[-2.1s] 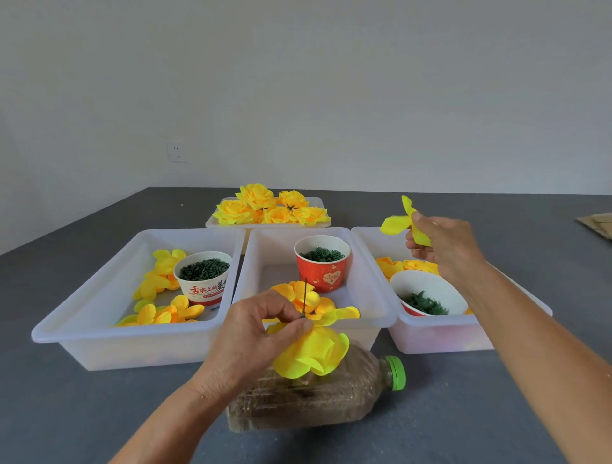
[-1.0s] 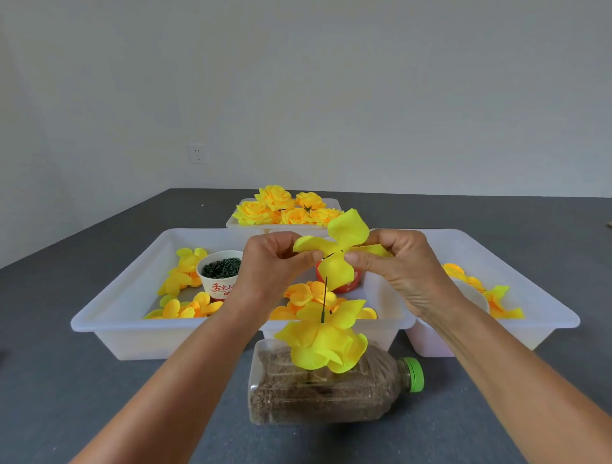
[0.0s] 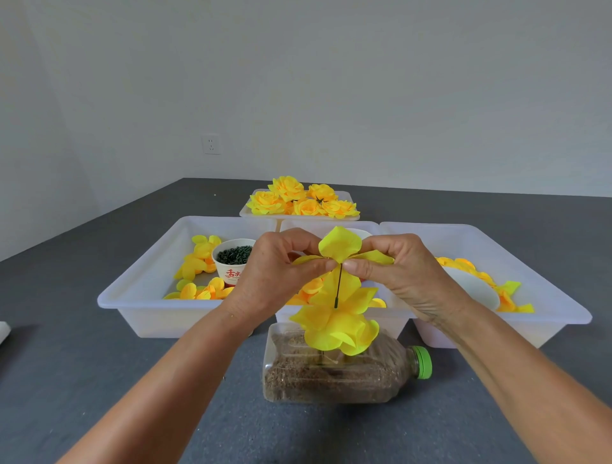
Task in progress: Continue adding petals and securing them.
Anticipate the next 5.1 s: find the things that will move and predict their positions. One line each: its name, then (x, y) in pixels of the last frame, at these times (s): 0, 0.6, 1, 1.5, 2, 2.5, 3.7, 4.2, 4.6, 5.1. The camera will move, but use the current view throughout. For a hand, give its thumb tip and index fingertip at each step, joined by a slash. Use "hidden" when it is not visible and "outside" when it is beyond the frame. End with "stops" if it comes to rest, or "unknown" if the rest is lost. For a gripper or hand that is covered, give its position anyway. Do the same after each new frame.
yellow four-lobed petal layer: (340, 254) (342, 262) (344, 275) (339, 277) (337, 280) (339, 286) (338, 304) (338, 305) (337, 313) (336, 317)
left hand: (335, 261)/(336, 253) (336, 266)/(339, 255) (336, 277)/(344, 265) (334, 319)/(332, 281) (323, 300)/(328, 268) (321, 284)/(330, 265) (314, 307)/(329, 291) (314, 310)/(327, 299) (311, 319)/(327, 309) (301, 319)/(326, 316)
right hand: (342, 266)/(337, 261) (340, 271)/(343, 263) (340, 277)/(343, 276) (343, 279)/(341, 273) (346, 281)/(339, 276) (351, 280)/(344, 273) (360, 306)/(341, 298) (358, 309)/(341, 304) (358, 316)/(340, 315) (362, 314)/(329, 307)

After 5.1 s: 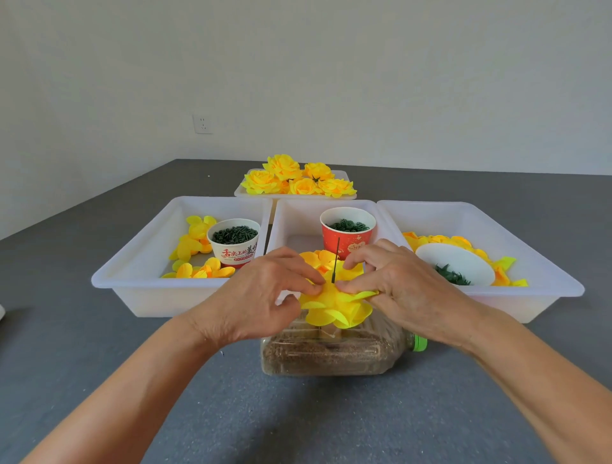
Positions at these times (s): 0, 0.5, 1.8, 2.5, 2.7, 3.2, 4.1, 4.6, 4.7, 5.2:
yellow four-lobed petal layer: (334, 292) (337, 296) (345, 289) (345, 289) (344, 286) (345, 285) (345, 283) (334, 283) stops
yellow four-lobed petal layer: hidden hidden hidden hidden hidden (418, 241) (420, 192) (370, 197) (363, 195) (336, 191)
left hand: (298, 294)/(323, 291) (345, 282)/(340, 281) (341, 284)/(334, 287) (342, 281)/(333, 286) (343, 282)/(336, 286) (343, 282)/(338, 284) (345, 280)/(340, 284) (309, 199)/(322, 218) (331, 197)/(325, 195) (324, 202)/(326, 200)
right hand: (359, 289)/(326, 283) (358, 297)/(329, 285) (423, 251)/(418, 251) (423, 247)/(423, 244) (416, 250)/(423, 247) (422, 238)/(428, 239) (419, 176)/(416, 176) (371, 178)/(377, 175) (364, 176)/(368, 173) (386, 154)/(349, 174)

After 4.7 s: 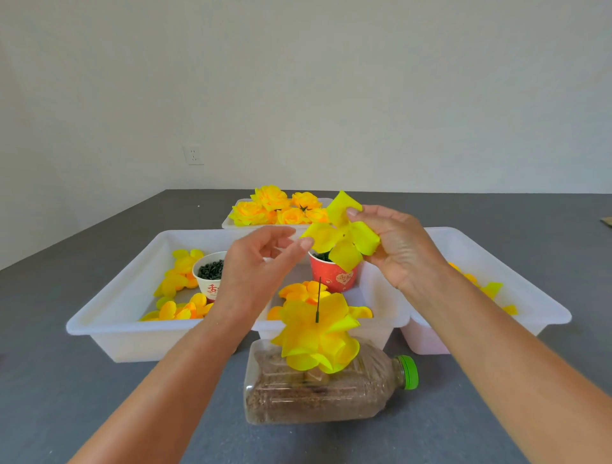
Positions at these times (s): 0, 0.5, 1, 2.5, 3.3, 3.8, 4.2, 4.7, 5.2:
yellow four-lobed petal layer: (342, 232) (316, 228) (324, 251) (317, 208) (320, 226) (345, 207) (349, 215) (329, 238) (320, 257)
left hand: (309, 236)/(305, 233) (305, 238)/(307, 238) (289, 256)/(299, 241) (300, 216)/(289, 196) (289, 218)/(298, 208) (284, 195)/(311, 214) (293, 209)/(299, 214) (317, 238)/(323, 232) (298, 255)/(306, 250)
right hand: (343, 212)/(347, 209) (361, 194)/(328, 211) (350, 247)/(337, 248) (389, 204)/(380, 195) (351, 229)/(354, 194) (350, 209)/(351, 221) (354, 218)/(352, 222) (335, 247)/(333, 236) (321, 258)/(312, 250)

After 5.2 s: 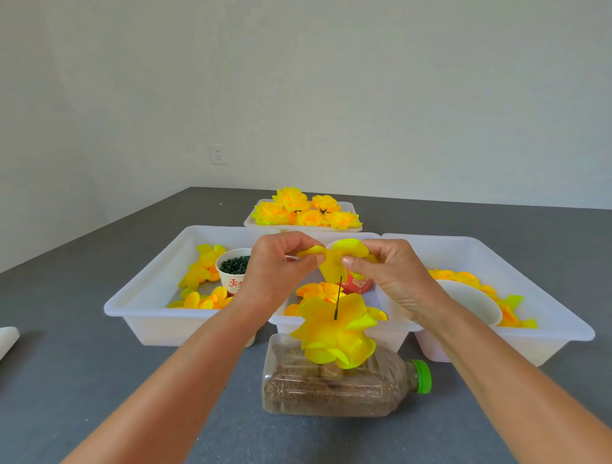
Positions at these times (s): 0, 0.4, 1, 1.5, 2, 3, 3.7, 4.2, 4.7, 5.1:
yellow four-lobed petal layer: (341, 257) (340, 263) (338, 273) (338, 288) (339, 303) (337, 312) (338, 317) (338, 316) (338, 320) (337, 321)
left hand: (321, 254)/(329, 250) (320, 263)/(323, 260) (325, 269)/(328, 265) (325, 279)/(331, 270) (338, 332)/(328, 330) (330, 322)/(338, 292) (337, 333)/(335, 305) (328, 314)/(334, 314) (329, 315)/(328, 323) (331, 335)/(332, 332)
right hand: (342, 259)/(334, 251) (344, 271)/(333, 263) (344, 284)/(339, 276) (342, 282)/(337, 279) (344, 294)/(334, 287) (347, 313)/(333, 296) (347, 305)/(340, 309) (345, 307)/(336, 310) (351, 316)/(337, 321) (361, 324)/(338, 322)

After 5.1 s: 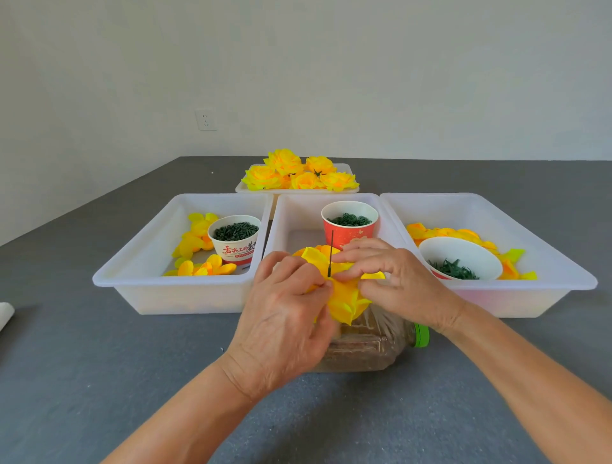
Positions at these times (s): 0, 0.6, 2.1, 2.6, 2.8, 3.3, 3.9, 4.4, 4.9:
green star-shaped plastic calyx: hidden hidden hidden (439, 259) (439, 255) (440, 253) (447, 256) (451, 243) (424, 216)
left hand: (326, 293)/(327, 291) (335, 275)/(336, 270) (335, 273)/(335, 274) stops
right hand: (358, 283)/(333, 282) (329, 280)/(327, 278) (432, 258)/(440, 256) (453, 261)/(450, 261) (459, 257)/(454, 260) (447, 256)/(457, 261) (455, 254)/(446, 251) (458, 249)/(451, 240) (428, 220)/(430, 211)

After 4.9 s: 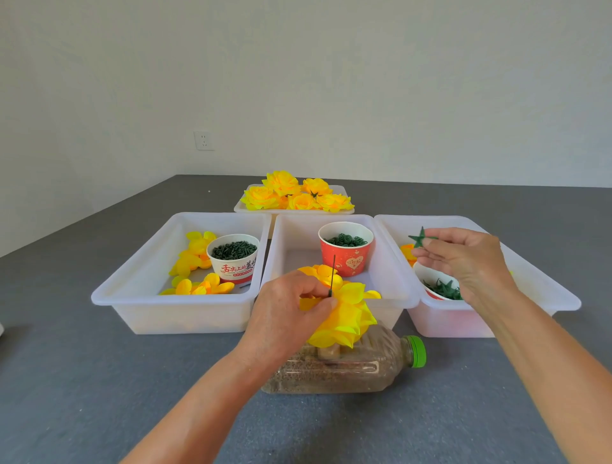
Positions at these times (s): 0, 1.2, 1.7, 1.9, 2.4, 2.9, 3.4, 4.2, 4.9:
yellow four-lobed petal layer: (341, 299) (336, 303) (338, 304) (338, 304) (338, 303) (338, 302) (337, 303) (330, 311) (333, 311)
green star-shaped plastic calyx: (419, 238) (330, 257) (332, 261) (331, 259) (331, 260) (332, 265) (331, 270) (333, 294) (333, 296)
left hand: (336, 294)/(336, 296) (335, 296)/(335, 296) (335, 296)/(335, 294) (335, 296)/(335, 293) (335, 296)/(335, 295) (336, 296)/(337, 295) (334, 297)/(335, 295) (326, 288)/(330, 282) (329, 286)/(331, 284)
right hand: (423, 243)/(424, 234) (336, 256)/(334, 248) (336, 268)/(336, 251) (337, 266)/(335, 250) (333, 262)/(335, 253) (348, 261)/(339, 260) (344, 266)/(338, 265) (346, 305)/(330, 302) (331, 294)/(329, 290)

